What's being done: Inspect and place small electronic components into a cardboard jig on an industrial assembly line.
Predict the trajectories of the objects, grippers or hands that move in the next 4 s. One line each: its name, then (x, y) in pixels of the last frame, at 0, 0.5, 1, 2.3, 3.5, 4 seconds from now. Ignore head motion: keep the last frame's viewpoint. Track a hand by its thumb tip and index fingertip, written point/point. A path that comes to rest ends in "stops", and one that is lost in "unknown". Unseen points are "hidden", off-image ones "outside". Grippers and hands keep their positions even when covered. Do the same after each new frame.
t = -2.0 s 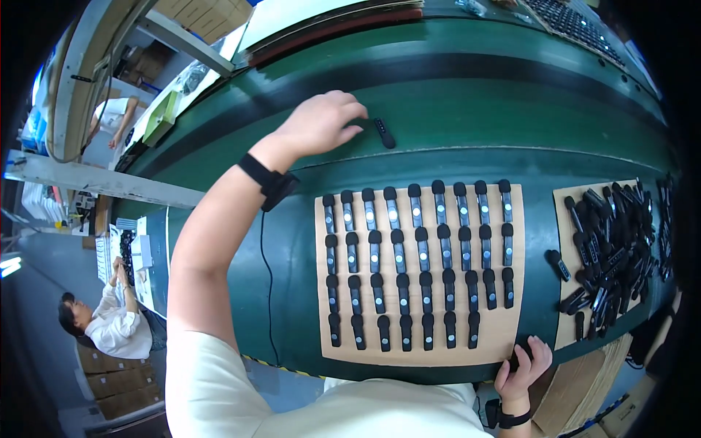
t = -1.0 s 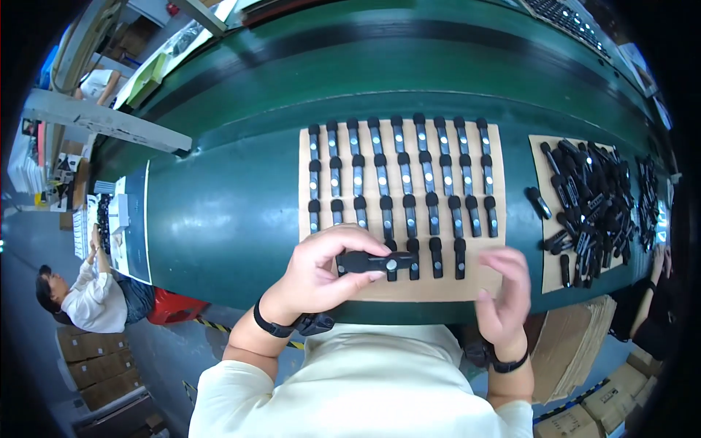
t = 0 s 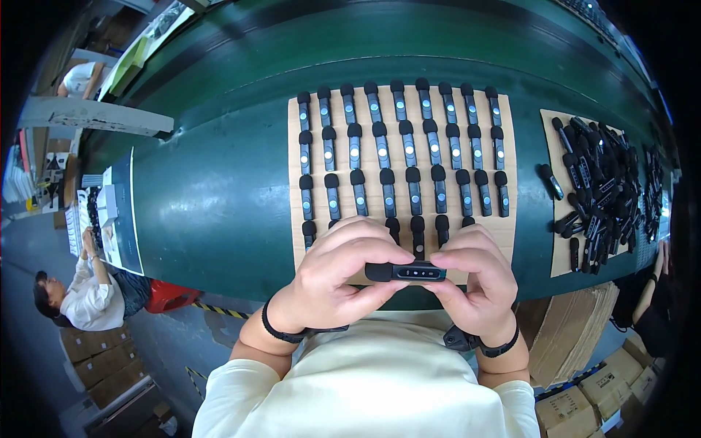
small black clip-on microphone: (405, 272) (402, 269) (410, 271) (422, 271) (486, 253) (483, 241)
left hand: (399, 284)/(403, 256) (406, 283)/(411, 253) (408, 284)/(416, 257) (412, 295)/(412, 263) (389, 277)/(390, 246) (387, 271)/(392, 247)
right hand: (422, 283)/(432, 257) (423, 278)/(431, 256) (430, 283)/(438, 257) (415, 291)/(414, 263) (485, 286)/(491, 254) (487, 272)/(490, 243)

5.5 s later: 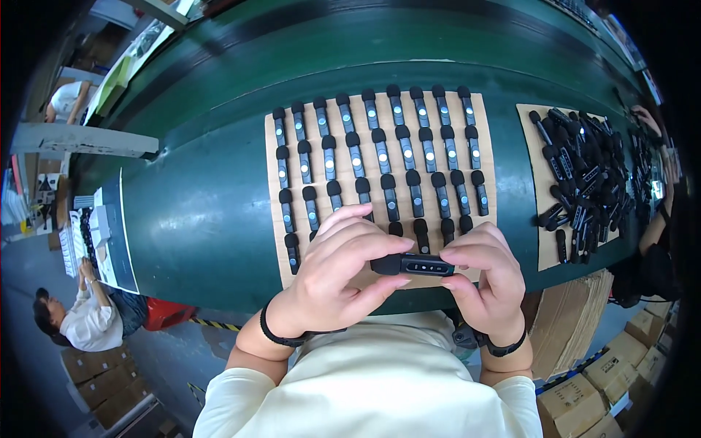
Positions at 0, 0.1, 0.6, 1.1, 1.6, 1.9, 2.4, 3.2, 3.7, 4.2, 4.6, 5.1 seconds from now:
small black clip-on microphone: (413, 265) (404, 271) (395, 274) (393, 270) (392, 269) (390, 269) (405, 267) (486, 253) (483, 234) stops
plain brown cardboard sheet: (567, 325) (567, 325) (567, 325) (567, 325) (567, 325) (567, 325) (567, 325) (567, 325) (567, 325) (567, 325) (558, 316) (591, 341)
left hand: (402, 278)/(405, 245) (397, 282)/(399, 253) (401, 287)/(399, 257) (399, 282)/(400, 258) (396, 281)/(398, 256) (398, 279)/(399, 257) (399, 277)/(407, 253) (371, 271)/(373, 252) (374, 267)/(377, 248) (369, 264)/(371, 250) (360, 266)/(365, 256) (357, 266)/(363, 255)
right hand: (434, 281)/(445, 252) (426, 285)/(436, 257) (418, 289)/(432, 265) (419, 284)/(423, 256) (418, 281)/(421, 254) (419, 281)/(421, 256) (425, 278)/(424, 257) (487, 285)/(486, 275) (483, 270)/(481, 260) (559, 310)/(568, 305) (556, 341)/(565, 342) (614, 377)/(618, 375)

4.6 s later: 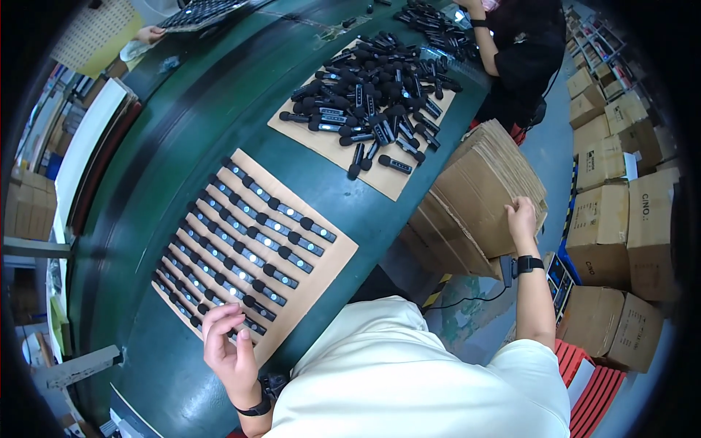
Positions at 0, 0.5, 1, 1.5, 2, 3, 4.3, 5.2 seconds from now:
plain brown cardboard sheet: (485, 195) (523, 179) (514, 125) (221, 254) (232, 266) (241, 267) (247, 259) (247, 259)
small black clip-on microphone: (295, 117) (295, 117) (295, 117) (295, 117) (295, 117) (295, 117) (300, 113) (247, 327)
left hand: (244, 326)/(242, 318) (244, 327)/(239, 319) (264, 329)/(255, 315) (219, 328)/(202, 306) (202, 328)/(185, 316) (226, 345)/(195, 326) (210, 362)/(181, 350) (270, 336)/(244, 315)
right hand: (508, 210)/(515, 202) (579, 169)/(581, 164) (601, 83)/(595, 84) (324, 156)/(318, 152) (312, 187)/(303, 173) (336, 208)/(319, 187) (317, 120)/(312, 109) (277, 316)/(252, 302)

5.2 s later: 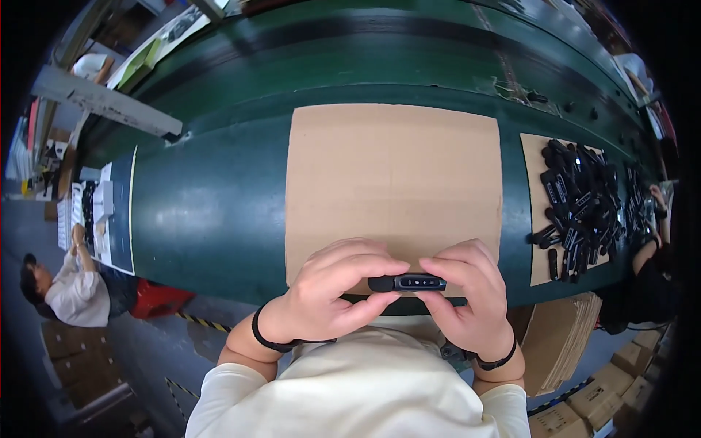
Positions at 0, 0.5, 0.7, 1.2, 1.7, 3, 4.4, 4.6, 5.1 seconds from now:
small black clip-on microphone: (407, 283) (399, 280) (402, 282) (405, 282) (390, 294) hidden (328, 127) (335, 130) (335, 130)
small black clip-on microphone: (537, 97) (537, 97) (537, 97) (537, 97) (537, 97) (537, 97) (537, 97) (537, 97) (447, 82)
left hand: (389, 295)/(401, 264) (386, 288)/(394, 264) (392, 291)/(398, 265) (397, 286)/(403, 261) (388, 300)/(401, 291) (306, 143)/(296, 136) (307, 145)/(295, 138) (312, 147)/(301, 139) (298, 93)/(285, 79)
right hand: (417, 288)/(427, 264) (411, 287)/(418, 264) (410, 288)/(418, 266) (411, 293)/(425, 266) (409, 296)/(405, 251) unknown

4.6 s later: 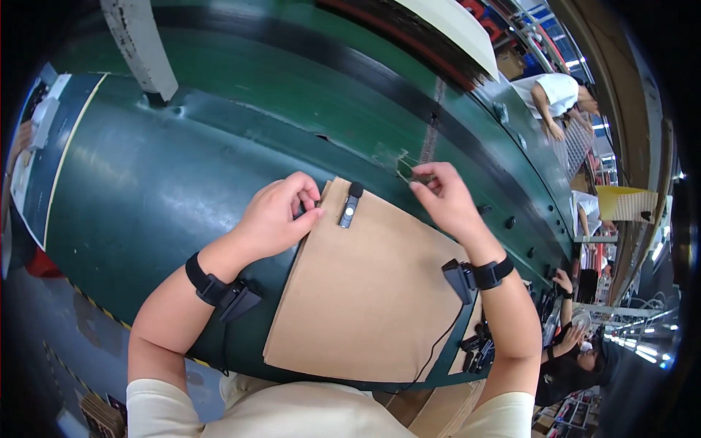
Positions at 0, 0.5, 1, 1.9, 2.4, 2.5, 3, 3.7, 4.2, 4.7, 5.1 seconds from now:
small black clip-on microphone: (425, 178) (443, 188) (417, 261) (422, 270) (433, 275) (437, 275) (437, 273) (419, 234) stops
small black clip-on microphone: (484, 209) (484, 209) (484, 209) (484, 209) (484, 209) (484, 209) (484, 209) (484, 209) (484, 209) (484, 209) (445, 170)
small black clip-on microphone: (510, 222) (510, 222) (510, 222) (510, 222) (510, 222) (510, 222) (510, 222) (510, 222) (510, 222) (510, 222) (486, 195)
left hand: (319, 215)/(311, 200) (384, 192)/(383, 167) (406, 280)/(427, 254) (424, 295)/(439, 272) (433, 295)/(460, 281) (438, 299)/(465, 281) (463, 299)/(479, 251) (424, 253)/(448, 215) (439, 253)/(458, 215) (447, 186)/(450, 165) (444, 181)/(444, 166)
right hand: (414, 187)/(416, 170) (450, 201)/(453, 188) (435, 284)/(451, 264) (444, 296)/(466, 276) (470, 301)/(479, 284) (472, 301)/(484, 287) (477, 298)/(488, 275) (445, 238)/(444, 227) (467, 241)/(466, 231) (517, 229)/(517, 219) (498, 208)/(497, 195)

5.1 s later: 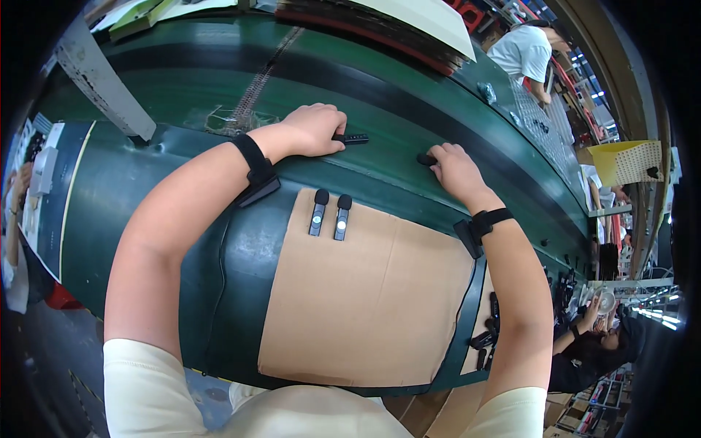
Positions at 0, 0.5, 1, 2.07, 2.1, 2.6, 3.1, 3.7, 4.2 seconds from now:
small black clip-on microphone: (349, 138) (372, 205) (460, 395) (459, 353) (460, 352) (444, 281) (425, 260) (443, 261) (443, 261)
small black clip-on microphone: (428, 160) (525, 333) (518, 398) (496, 367) (494, 370) (468, 350) (467, 350) (469, 340) (485, 344)
left hand: (338, 148)/(335, 131) (353, 207)/(356, 181) (428, 400)/(448, 369) (440, 356)/(451, 338) (440, 352)/(447, 332) (422, 255)/(418, 233) (408, 241)/(401, 224) (419, 234)/(416, 213) (465, 349)/(486, 332)
right hand: (437, 168)/(431, 153) (512, 340)/(511, 326) (482, 393)/(507, 350) (446, 358)/(463, 338) (447, 356)/(465, 339) (448, 352)/(461, 331) (447, 361)/(453, 340) (455, 349)/(468, 337) (468, 348)/(488, 333)

